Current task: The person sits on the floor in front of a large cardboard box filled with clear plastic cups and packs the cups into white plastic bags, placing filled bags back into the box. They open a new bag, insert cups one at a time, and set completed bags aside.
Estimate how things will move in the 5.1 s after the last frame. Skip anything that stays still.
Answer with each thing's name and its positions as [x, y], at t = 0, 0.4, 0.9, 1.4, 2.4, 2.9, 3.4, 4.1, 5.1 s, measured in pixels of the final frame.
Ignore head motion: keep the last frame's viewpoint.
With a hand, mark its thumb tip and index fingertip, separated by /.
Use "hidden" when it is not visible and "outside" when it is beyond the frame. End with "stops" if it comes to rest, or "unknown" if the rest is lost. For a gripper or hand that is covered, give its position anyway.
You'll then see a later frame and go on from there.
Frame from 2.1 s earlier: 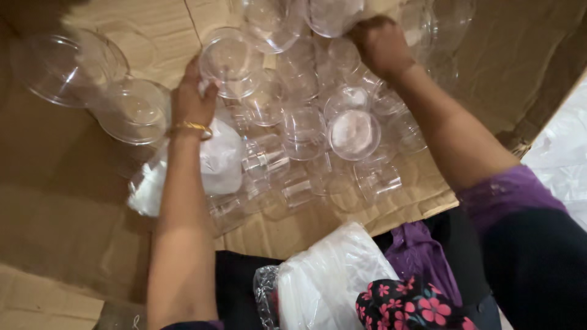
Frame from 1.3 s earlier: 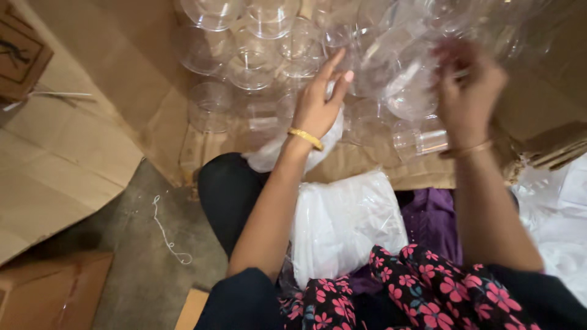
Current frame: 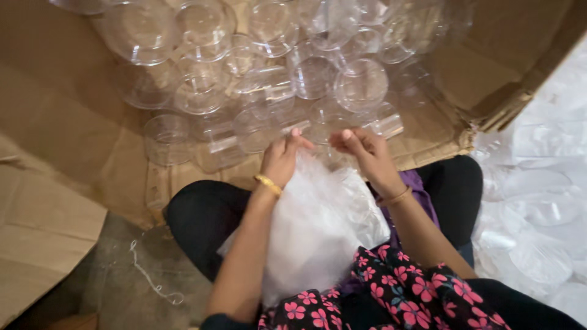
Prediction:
thin white plastic bag: hidden [321, 208] [326, 218] [326, 209] [341, 203] [436, 180] hidden hidden hidden
thin white plastic bag: hidden hidden hidden hidden hidden hidden hidden [360, 199] [384, 186]
loose bunch of white plastic bags: [303, 225] [302, 235] [315, 245] [290, 253] [306, 250] [339, 216] [357, 215] [343, 231] [328, 225]
clear plastic cup: hidden hidden [325, 154] [325, 154] [346, 178] [455, 168] hidden hidden hidden
left hand: [297, 128]/[313, 143] [301, 133]/[302, 139] [314, 146]/[319, 151] [304, 165]/[305, 176] [321, 164]/[319, 163] [366, 129]/[369, 128] [376, 126]/[374, 145] [378, 152]/[380, 152] [382, 136]/[370, 143]
right hand: [347, 135]/[336, 137] [342, 151]/[332, 144] [337, 156]/[332, 153] [409, 165]/[392, 169] [376, 168]/[373, 165] [488, 169]/[472, 178] [426, 168]/[432, 159] [409, 162]/[403, 159] [484, 178]/[472, 176]

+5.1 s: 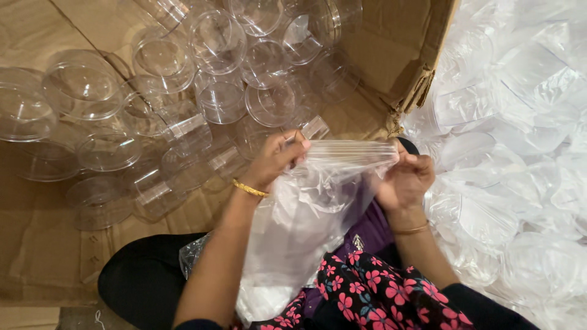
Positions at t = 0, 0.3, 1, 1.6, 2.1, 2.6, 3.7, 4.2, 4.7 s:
thin white plastic bag: [321, 192] [317, 174] [312, 157] [305, 190] [303, 209] hidden hidden hidden hidden
thin white plastic bag: hidden hidden hidden hidden hidden hidden [313, 126] [266, 107] [254, 152]
loose bunch of white plastic bags: [275, 248] [281, 220] [272, 197] [283, 238] [253, 207] [294, 209] [267, 227] [226, 186] [249, 218]
clear plastic cup: [271, 101] [271, 101] [271, 101] [302, 176] [298, 237] hidden hidden hidden hidden
clear plastic cup: [310, 128] [310, 128] [310, 128] [310, 128] [310, 128] [310, 128] [310, 128] [283, 130] [267, 155]
left hand: [306, 144]/[299, 153] [303, 118]/[300, 118] [287, 118]/[286, 117] [279, 196]/[279, 192] [308, 149]/[305, 151] [309, 140]/[305, 146] [263, 151]/[265, 154] [261, 119]/[260, 119] [237, 162]/[238, 164]
right hand: [411, 160]/[400, 162] [354, 139]/[353, 135] [333, 116]/[331, 112] [328, 168]/[324, 159] [323, 203]/[309, 207] [483, 88]/[528, 51] [372, 145]/[360, 147] [307, 97]/[308, 96] [276, 136]/[275, 136]

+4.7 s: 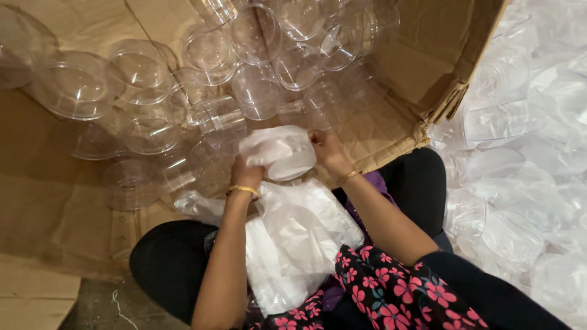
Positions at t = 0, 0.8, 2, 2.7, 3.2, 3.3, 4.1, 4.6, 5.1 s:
thin white plastic bag: hidden hidden [280, 225] [295, 214] [296, 219] [299, 220] [300, 220] [311, 144] [292, 160]
loose bunch of white plastic bags: [266, 215] [292, 228] [234, 217] [226, 216] [233, 226] [234, 226] [237, 226] [265, 233] [253, 220]
left hand: [260, 160]/[260, 162] [288, 128]/[295, 123] [285, 164]/[291, 150] [288, 158]/[292, 148] [289, 163]/[289, 154] [288, 161]/[288, 157] [271, 155]/[278, 161] [261, 158]/[262, 168] [281, 167]/[272, 156]
right hand: [302, 137]/[300, 137] outside/[585, 88] [304, 166]/[302, 160] [309, 162]/[308, 158] [304, 161]/[304, 157] [303, 164]/[305, 158] [317, 164]/[315, 161] [354, 151]/[342, 158] [311, 146]/[307, 137]

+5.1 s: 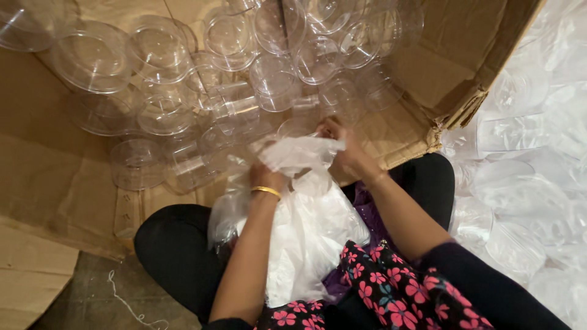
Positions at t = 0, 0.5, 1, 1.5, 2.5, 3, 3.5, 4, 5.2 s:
thin white plastic bag: [301, 154] [319, 164] [318, 158] [322, 181] hidden hidden hidden hidden hidden
thin white plastic bag: hidden hidden hidden hidden hidden hidden [311, 166] [308, 171] [327, 122]
loose bunch of white plastic bags: [257, 211] [271, 204] [270, 194] [359, 222] [312, 147] [316, 177] [261, 200] [269, 205] [264, 200]
clear plastic cup: [299, 135] [323, 134] [329, 145] [323, 181] hidden hidden hidden hidden hidden
clear plastic cup: [274, 82] [274, 82] [274, 82] [274, 82] [274, 82] [274, 82] [274, 82] [274, 82] [336, 121]
left hand: [289, 160]/[281, 149] [299, 136]/[299, 127] [305, 149]/[301, 149] [308, 131]/[305, 127] [313, 138]/[315, 122] [316, 159]/[324, 141] [299, 146]/[299, 143] [287, 118]/[293, 127] [294, 133]/[286, 116]
right hand: [322, 142]/[318, 132] [347, 135]/[336, 121] [351, 142]/[349, 137] [331, 150]/[320, 159] [578, 110]/[555, 111] [402, 104]/[395, 81] [312, 130]/[316, 127] [309, 120]/[304, 119] [342, 127]/[346, 108]

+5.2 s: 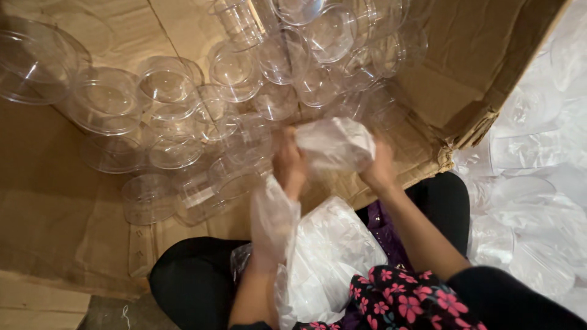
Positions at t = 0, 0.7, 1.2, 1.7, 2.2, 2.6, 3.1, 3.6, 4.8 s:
thin white plastic bag: [335, 144] [339, 162] [369, 189] hidden hidden hidden hidden hidden hidden
loose bunch of white plastic bags: [275, 225] [325, 252] [331, 248] [346, 237] [326, 235] [319, 246] [314, 255] [331, 260] [316, 268]
clear plastic cup: [344, 144] [343, 164] [374, 188] hidden hidden hidden hidden hidden hidden
clear plastic cup: hidden hidden hidden hidden [301, 151] [311, 156] [317, 170] [303, 169] [314, 156]
left hand: [301, 155]/[293, 139] [313, 170]/[312, 166] [320, 162]/[321, 159] [312, 162]/[316, 163] [312, 176]/[309, 174] [312, 165]/[311, 162] [314, 164]/[317, 153] [296, 169]/[284, 153] [302, 162]/[299, 147]
right hand: [350, 150]/[353, 131] [350, 157]/[347, 153] [409, 153]/[398, 151] [580, 85]/[584, 79] [299, 157]/[302, 127] [323, 153]/[328, 142] [322, 168]/[322, 136] [293, 143]/[275, 120] [344, 148]/[354, 123]

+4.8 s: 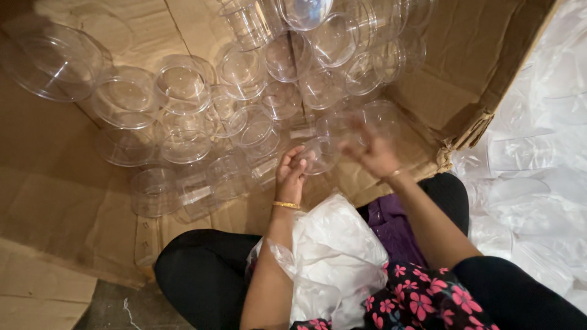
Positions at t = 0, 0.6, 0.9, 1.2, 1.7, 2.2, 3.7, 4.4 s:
loose bunch of white plastic bags: [316, 266] [324, 259] [320, 276] [346, 288] [350, 294] [331, 245] [360, 166] [332, 140]
clear plastic cup: [316, 156] [308, 176] hidden hidden hidden hidden hidden hidden
clear plastic cup: hidden hidden hidden hidden hidden [108, 322] [276, 177] [268, 168]
left hand: [305, 162]/[302, 147] [315, 163]/[316, 161] [319, 161]/[319, 155] [313, 151]/[318, 146] outside outside [294, 190]/[271, 145] [291, 177]/[242, 136]
right hand: [346, 149]/[355, 125] [301, 156]/[301, 144] [262, 198]/[253, 206] [309, 286]/[302, 305] [308, 289]/[295, 303] [305, 178]/[297, 173] [325, 184]/[311, 139] [354, 128]/[352, 117]

